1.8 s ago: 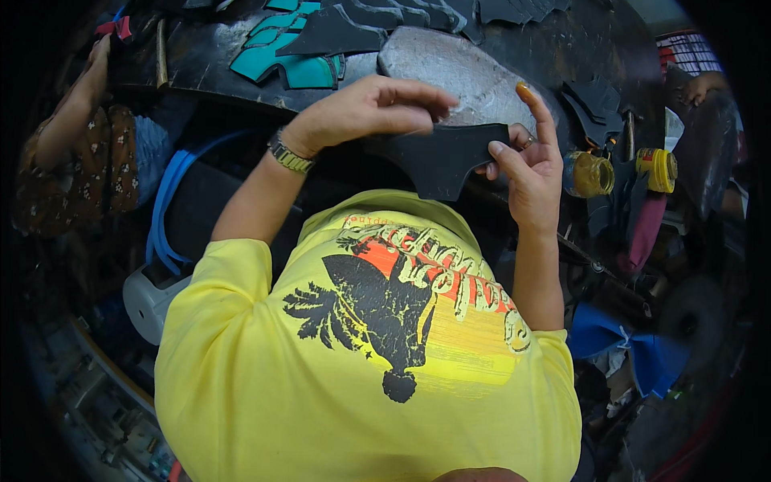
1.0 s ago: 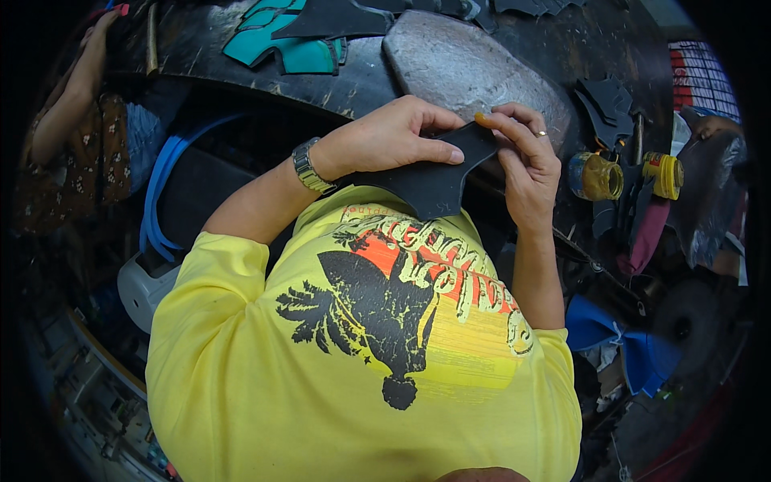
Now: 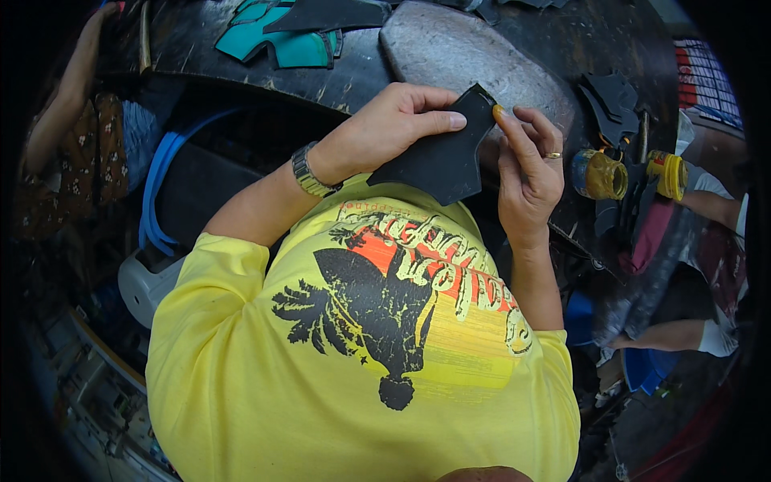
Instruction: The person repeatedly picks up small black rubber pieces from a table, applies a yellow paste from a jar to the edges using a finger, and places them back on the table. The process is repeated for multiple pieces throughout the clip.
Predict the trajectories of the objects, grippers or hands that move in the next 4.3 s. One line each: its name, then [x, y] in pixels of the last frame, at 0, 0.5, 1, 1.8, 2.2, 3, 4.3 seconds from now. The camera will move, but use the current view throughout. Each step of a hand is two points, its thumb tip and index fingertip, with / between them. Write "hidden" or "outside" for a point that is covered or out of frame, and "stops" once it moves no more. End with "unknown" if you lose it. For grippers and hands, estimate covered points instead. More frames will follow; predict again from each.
black rubber piece: [443, 159] [443, 153] [439, 143] outside stops
black rubber piece: hidden hidden hidden hidden hidden [608, 91] [483, 197]
left hand: [460, 123]/[472, 121] [458, 111]/[474, 109] [449, 103]/[470, 105] outside [556, 2]/outside [601, 89]/[596, 62] [516, 183]/[521, 181]
right hand: [506, 143]/[497, 115] [491, 154]/[480, 128] [488, 186]/[480, 169] [518, 131]/[539, 98] [511, 131]/[546, 99] [599, 170]/[603, 169] [551, 180]/[550, 158]

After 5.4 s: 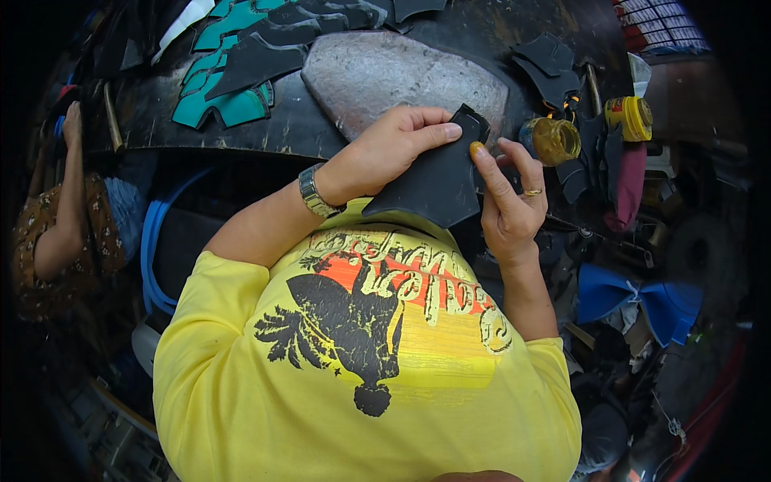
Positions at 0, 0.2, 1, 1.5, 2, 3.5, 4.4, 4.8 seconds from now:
black rubber piece: [436, 181] [430, 178] [425, 143] outside outside [413, 7] stops
black rubber piece: hidden hidden hidden hidden hidden [405, 106] [410, 161] [414, 163]
left hand: [455, 129]/[465, 141] [452, 126]/[463, 136] [429, 103]/[442, 102] [381, 11]/outside [400, 11]/outside [388, 82]/[389, 54] [444, 128]/[448, 124] [446, 126]/[451, 128]
right hand: [490, 174]/[476, 149] [479, 184]/[467, 162] [451, 183]/[509, 118] [451, 103]/[500, 61] [447, 107]/[486, 66] [586, 159]/[578, 145] [479, 136]/[469, 106] [495, 143]/[484, 123]

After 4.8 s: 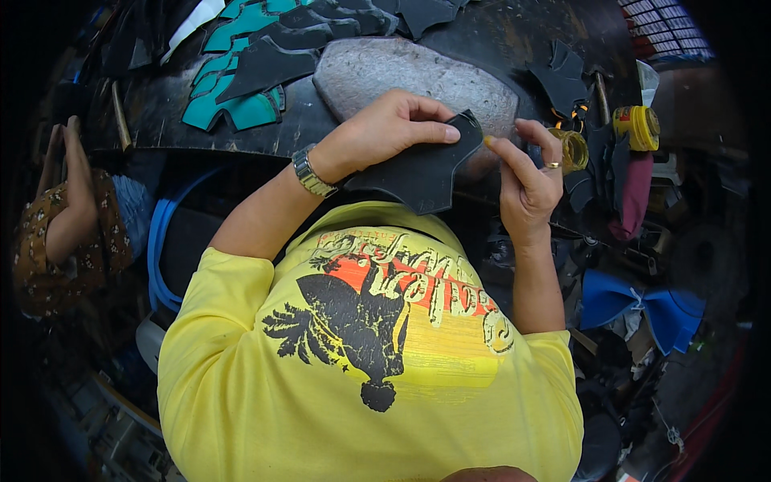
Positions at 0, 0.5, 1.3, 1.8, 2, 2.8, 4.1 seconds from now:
black rubber piece: [424, 171] [431, 174] [431, 173] [428, 162] [407, 125] [404, 11] [408, 17]
left hand: [456, 135]/[461, 137] [458, 133]/[460, 139] [450, 118]/[458, 129] [446, 108]/[451, 121] [418, 71]/[424, 76] outside [557, 94]/[546, 73]
right hand: [504, 153]/[494, 133] [490, 156]/[481, 127] [475, 183]/[464, 160] [479, 200]/[469, 191] [490, 190]/[484, 177] [476, 147]/[490, 114] [578, 145]/[577, 141]

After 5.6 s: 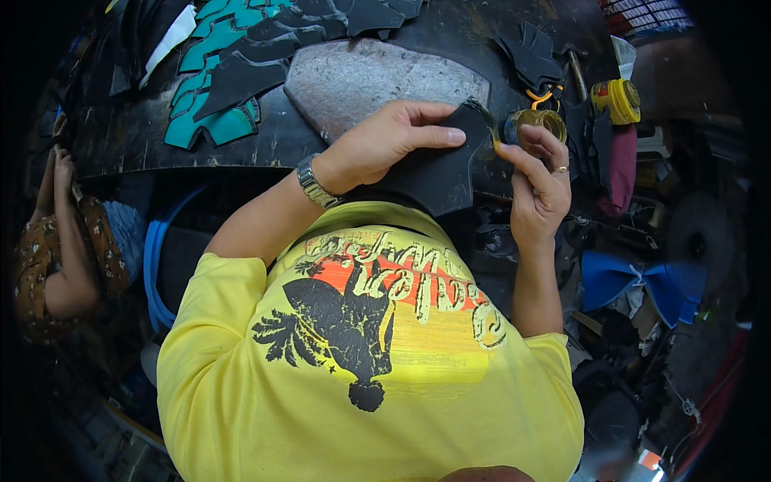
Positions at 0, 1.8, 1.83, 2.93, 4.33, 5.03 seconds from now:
black rubber piece: [438, 171] [432, 152] [432, 148] [358, 21] stops
black rubber piece: hidden hidden hidden hidden [519, 65] [445, 162]
left hand: [460, 137]/[473, 132] [444, 107]/[458, 107] [442, 106]/[455, 105] outside [530, 60]/[529, 39] [473, 131]/[476, 125]
right hand: [516, 165]/[505, 140] [489, 199]/[482, 185] [493, 196]/[487, 180] [453, 133]/[463, 97] [572, 149]/[562, 133] [518, 141]/[511, 111]

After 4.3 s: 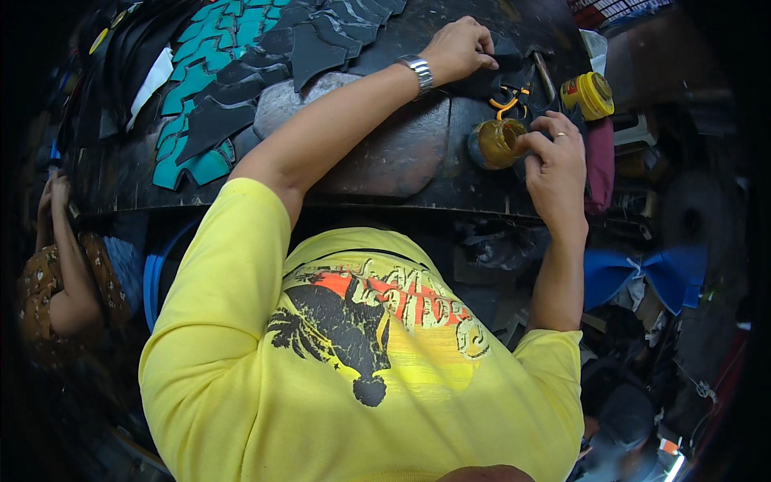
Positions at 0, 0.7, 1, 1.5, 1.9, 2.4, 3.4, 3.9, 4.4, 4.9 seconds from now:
black rubber piece: [482, 75] [411, 182] [411, 189] [409, 185] [415, 184] [409, 182] [368, 141] [319, 95] [298, 64] [296, 65]
left hand: [492, 68]/[489, 47] [431, 150]/[436, 143] [431, 160]/[438, 144] [422, 142]/[432, 137] [423, 137]/[433, 135] [419, 133]/[430, 132] [350, 151]/[341, 112] [299, 104]/[289, 79] [275, 68]/[258, 48] [420, 57]/[419, 41]
right hand: [538, 152]/[527, 139] [477, 154]/[463, 125] [469, 157]/[450, 131] [476, 167]/[465, 140] [460, 172]/[451, 136] [448, 193]/[433, 169] [420, 154]/[445, 108] [419, 152]/[443, 109] [415, 155]/[435, 112] [413, 154]/[437, 112]

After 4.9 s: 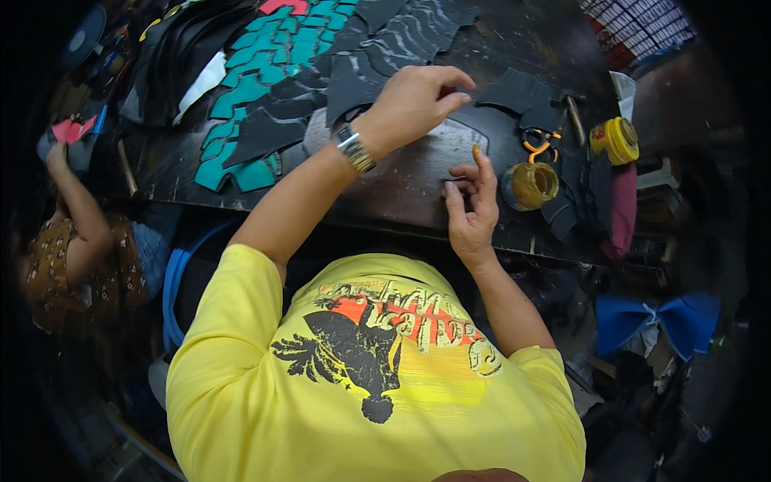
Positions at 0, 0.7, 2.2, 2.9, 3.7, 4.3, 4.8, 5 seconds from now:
black rubber piece: [513, 92] [513, 83] [439, 241] [439, 234] [436, 226] [397, 171] [330, 95] [336, 92]
left hand: [464, 97]/[463, 81] [509, 98]/[498, 67] [453, 223]/[464, 206] [449, 205]/[463, 192] [445, 192]/[460, 184] [389, 145]/[396, 123] [322, 80]/[314, 58] [325, 78]/[318, 52]
right hand: [449, 190]/[476, 151] [446, 185]/[478, 145] [511, 224]/[493, 202] [505, 224]/[498, 199] [472, 239]/[460, 218] [480, 229]/[483, 211] [446, 183]/[456, 146] [443, 188]/[452, 151]

